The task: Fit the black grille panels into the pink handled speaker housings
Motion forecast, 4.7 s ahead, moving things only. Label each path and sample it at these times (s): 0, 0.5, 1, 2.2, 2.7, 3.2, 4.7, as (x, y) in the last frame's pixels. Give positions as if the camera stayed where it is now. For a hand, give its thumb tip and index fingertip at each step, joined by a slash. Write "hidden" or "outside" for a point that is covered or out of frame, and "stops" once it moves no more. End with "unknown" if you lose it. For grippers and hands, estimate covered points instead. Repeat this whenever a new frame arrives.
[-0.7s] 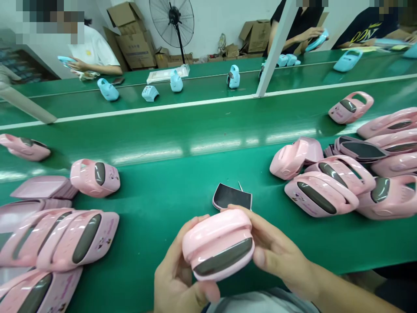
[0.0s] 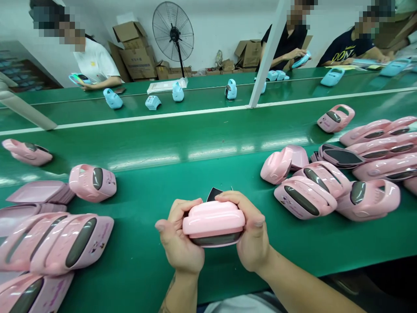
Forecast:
pink handled speaker housing: (214, 223) (216, 218) (212, 238) (215, 262) (216, 249) (216, 261) hidden
black grille panel: (214, 194) (214, 194) (214, 194) (214, 194) (214, 194) (214, 194) (223, 196)
left hand: (151, 222)/(203, 206) (162, 202)/(201, 198) (171, 216)/(197, 218) (224, 283)/(225, 237) (219, 280)/(216, 231) (231, 271)/(221, 242) unknown
right hand: (259, 218)/(219, 204) (266, 194)/(222, 197) (255, 221)/(223, 209) (224, 280)/(206, 241) (226, 273)/(207, 236) (232, 283)/(215, 249) (208, 202)/(203, 185)

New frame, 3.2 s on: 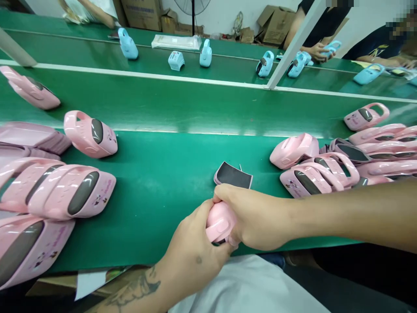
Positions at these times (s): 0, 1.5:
black grille panel: (234, 177) (227, 170)
right hand: (236, 243)/(221, 215) (222, 170)/(216, 155)

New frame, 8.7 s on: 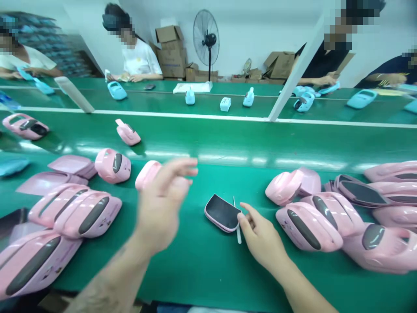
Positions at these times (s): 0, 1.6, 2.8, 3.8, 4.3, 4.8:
pink handled speaker housing: (128, 133) (176, 114) (240, 163) (223, 176) stops
black grille panel: (222, 212) (242, 176) hidden hidden hidden hidden
left hand: (190, 187)/(194, 178) (161, 105)/(162, 117) (233, 188)/(230, 154) (229, 182)/(228, 164) (230, 180)/(226, 165) (233, 180)/(226, 164)
right hand: (242, 214)/(240, 206) (252, 176)/(244, 181) (252, 170)/(236, 163) (225, 204)/(234, 160) stops

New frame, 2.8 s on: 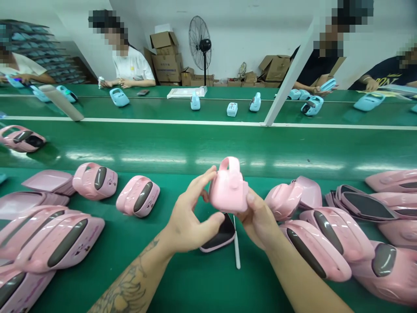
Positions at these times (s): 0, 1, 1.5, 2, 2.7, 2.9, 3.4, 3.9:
pink handled speaker housing: (228, 187) (209, 202) (209, 202) (207, 203) (207, 203) (205, 204) (203, 208) (204, 209)
left hand: (223, 212)/(219, 173) (218, 206)/(219, 180) (219, 205)/(217, 181) (222, 205)/(216, 181) (221, 209)/(215, 183) (221, 208)/(214, 183) (220, 208)/(210, 183) (220, 200)/(213, 186)
right hand: (244, 190)/(228, 178) (215, 226)/(224, 179) (217, 226)/(223, 177) (216, 226)/(221, 178) (215, 228)/(220, 179) (211, 229)/(218, 182) (213, 230)/(214, 188) (212, 230)/(214, 187)

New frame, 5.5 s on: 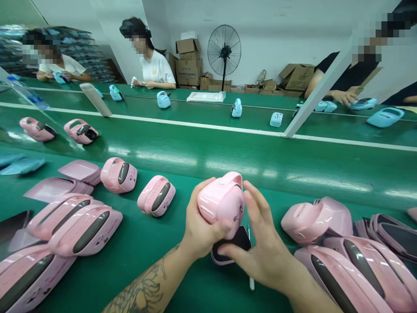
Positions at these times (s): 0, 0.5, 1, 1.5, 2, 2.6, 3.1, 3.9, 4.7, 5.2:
pink handled speaker housing: (222, 204) (231, 194) (230, 205) (236, 208) (246, 216) (256, 222) (246, 238) outside outside outside
left hand: (233, 223)/(215, 182) (224, 222)/(214, 174) (232, 234)/(218, 181) (233, 233)/(225, 182) (235, 239)/(236, 195) (256, 241)/(238, 195) (242, 256)/(232, 207) outside/(253, 275) outside/(256, 300) outside/(247, 309)
right hand: (224, 237)/(245, 191) (255, 205)/(237, 186) (249, 222)/(242, 185) (253, 225)/(243, 195) (265, 219)/(253, 197) (273, 232)/(255, 211) (255, 247)/(270, 212) outside outside outside

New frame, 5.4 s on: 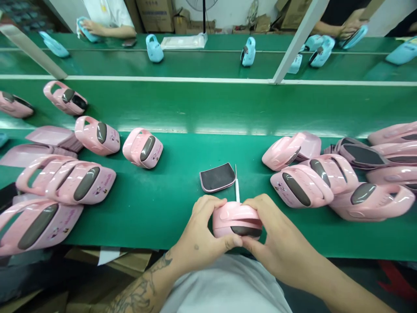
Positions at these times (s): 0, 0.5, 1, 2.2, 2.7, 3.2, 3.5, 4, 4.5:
pink handled speaker housing: (237, 222) (226, 223) (214, 217) (220, 151) (232, 149) (232, 151) (233, 159) (223, 231) (229, 238)
left hand: (248, 237)/(229, 206) (187, 193)/(216, 201) (174, 182)/(206, 189) (158, 123)/(207, 131) (245, 172)/(218, 130) (249, 178)/(224, 126) (252, 185)/(221, 129) (228, 271)/(226, 210) (239, 284)/(222, 200)
right hand: (243, 229)/(239, 221) (241, 261)/(263, 202) (226, 248)/(228, 202) (277, 123)/(230, 133) (259, 125)/(230, 138) unknown

